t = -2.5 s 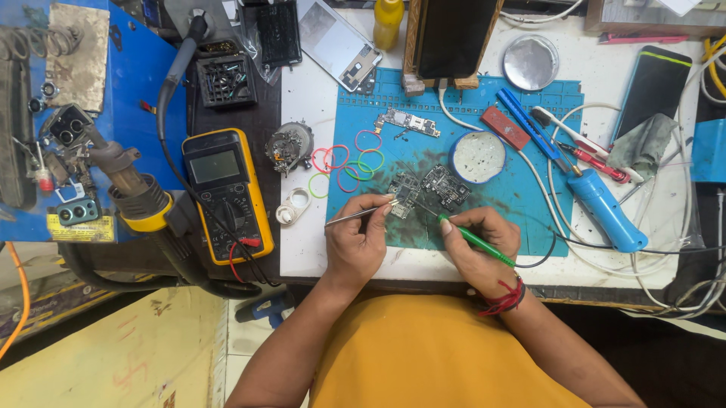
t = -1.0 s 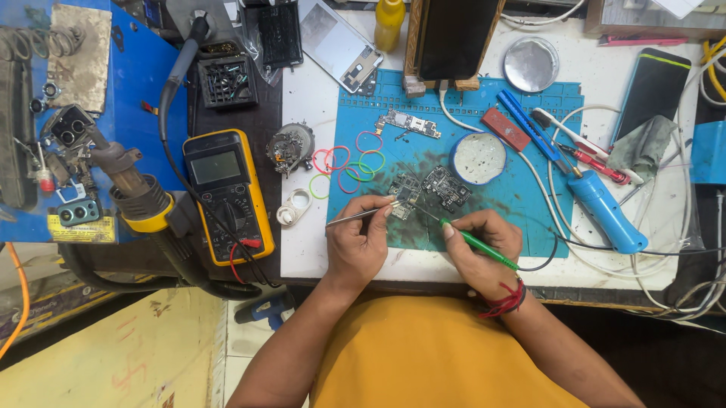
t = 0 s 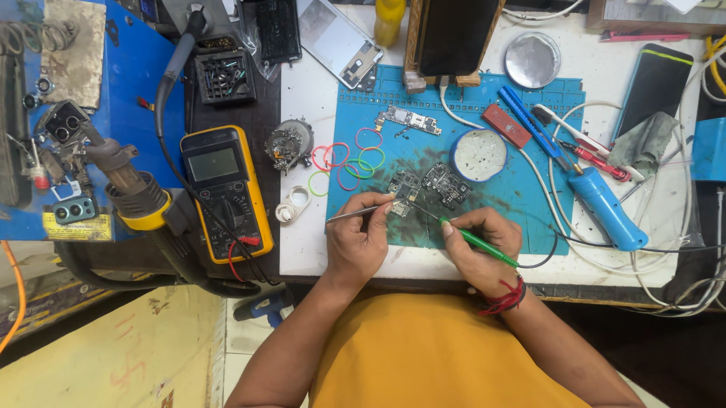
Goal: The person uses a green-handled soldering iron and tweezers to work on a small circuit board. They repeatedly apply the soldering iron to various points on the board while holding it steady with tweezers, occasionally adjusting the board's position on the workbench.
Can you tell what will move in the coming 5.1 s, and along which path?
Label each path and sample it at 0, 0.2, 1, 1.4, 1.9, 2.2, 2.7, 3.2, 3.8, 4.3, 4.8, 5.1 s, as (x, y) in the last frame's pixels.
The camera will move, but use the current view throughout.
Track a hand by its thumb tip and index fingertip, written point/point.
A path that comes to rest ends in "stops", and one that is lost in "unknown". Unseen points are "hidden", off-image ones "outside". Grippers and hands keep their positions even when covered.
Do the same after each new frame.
green-handled soldering iron: (467, 236) (468, 236) (469, 237) (469, 234) (410, 204) (417, 199) (454, 238) stops
metal tweezers: (360, 212) (360, 212) (361, 212) (359, 212) (321, 217) (320, 215) (343, 206) (346, 208) stops
small circuit board: (405, 194) (405, 193) (406, 194) (404, 194) (388, 205) (389, 197) (398, 194) stops
left hand: (389, 203)/(387, 197) (388, 203)/(386, 198) (389, 204)/(386, 197) (388, 204)/(386, 199) (340, 209)/(334, 202) (343, 207)/(336, 198) (370, 199)/(368, 197) stops
right hand: (448, 225)/(457, 226) (447, 225)/(456, 227) (450, 225)/(460, 229) (452, 223)/(459, 223) (405, 222)/(391, 190) (391, 215)/(401, 182) (437, 226)/(446, 226) stops

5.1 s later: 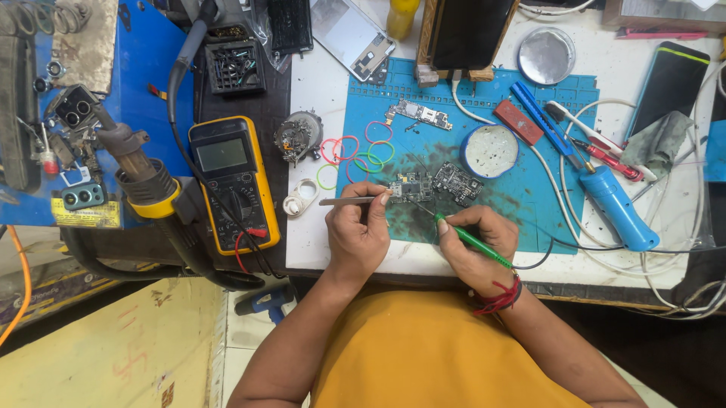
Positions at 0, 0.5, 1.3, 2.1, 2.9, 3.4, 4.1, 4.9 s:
green-handled soldering iron: (462, 233) (462, 234) (462, 234) (462, 233) (461, 235) (460, 235) (438, 221) (481, 229)
right hand: (442, 222)/(452, 224) (443, 222)/(453, 226) (443, 222)/(452, 225) (444, 222)/(452, 225) (442, 224)/(451, 227) (443, 225)/(452, 228) (428, 224)/(419, 202) (467, 222)/(471, 212)

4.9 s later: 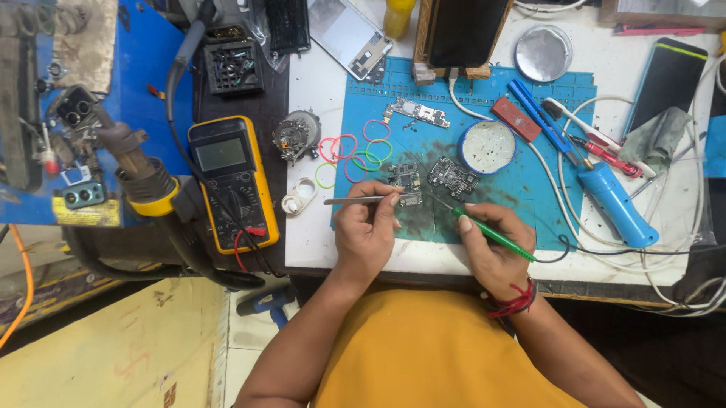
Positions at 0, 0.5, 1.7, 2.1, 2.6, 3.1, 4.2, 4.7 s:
green-handled soldering iron: (481, 226) (482, 226) (481, 227) (482, 227) (480, 227) (481, 227) (570, 172) (600, 176)
right hand: (466, 219)/(470, 208) (463, 215)/(471, 214) (464, 218)/(470, 216) (465, 216)/(471, 214) (464, 217)/(469, 216) (464, 218)/(469, 216) (555, 152)/(562, 154) (595, 157)/(600, 154)

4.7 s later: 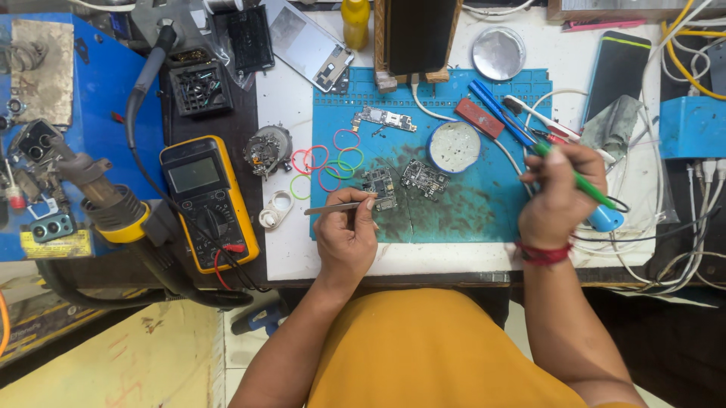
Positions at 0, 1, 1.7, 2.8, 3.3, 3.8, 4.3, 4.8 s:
green-handled soldering iron: (561, 168) (458, 225) stops
right hand: (556, 150)/(560, 147) (441, 214)/(445, 215) stops

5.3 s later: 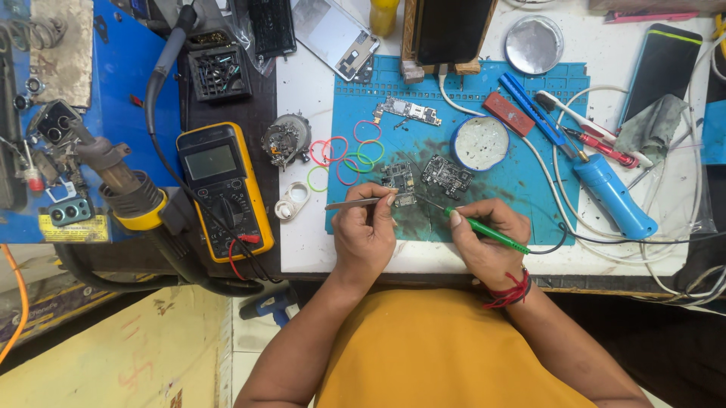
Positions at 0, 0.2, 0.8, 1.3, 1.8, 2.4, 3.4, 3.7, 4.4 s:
green-handled soldering iron: (473, 224) (473, 224) (476, 224) (528, 208) (541, 205) (495, 213) (471, 227) (470, 226) hidden
metal tweezers: (363, 202) (364, 201) (363, 201) (382, 194) (425, 172) (379, 195) (358, 204) stops
left hand: (391, 194)/(385, 191) (390, 195)/(385, 191) (391, 194)/(385, 191) (413, 187)/(413, 170) (454, 164)/(455, 153) (408, 188)/(409, 179) (388, 196)/(386, 192) stops
right hand: (456, 213)/(462, 212) (455, 213)/(463, 213) (461, 213)/(466, 213) (528, 201)/(529, 192) (543, 197)/(539, 188) (484, 205)/(490, 198) (452, 216)/(462, 217) (451, 216)/(460, 217) unknown

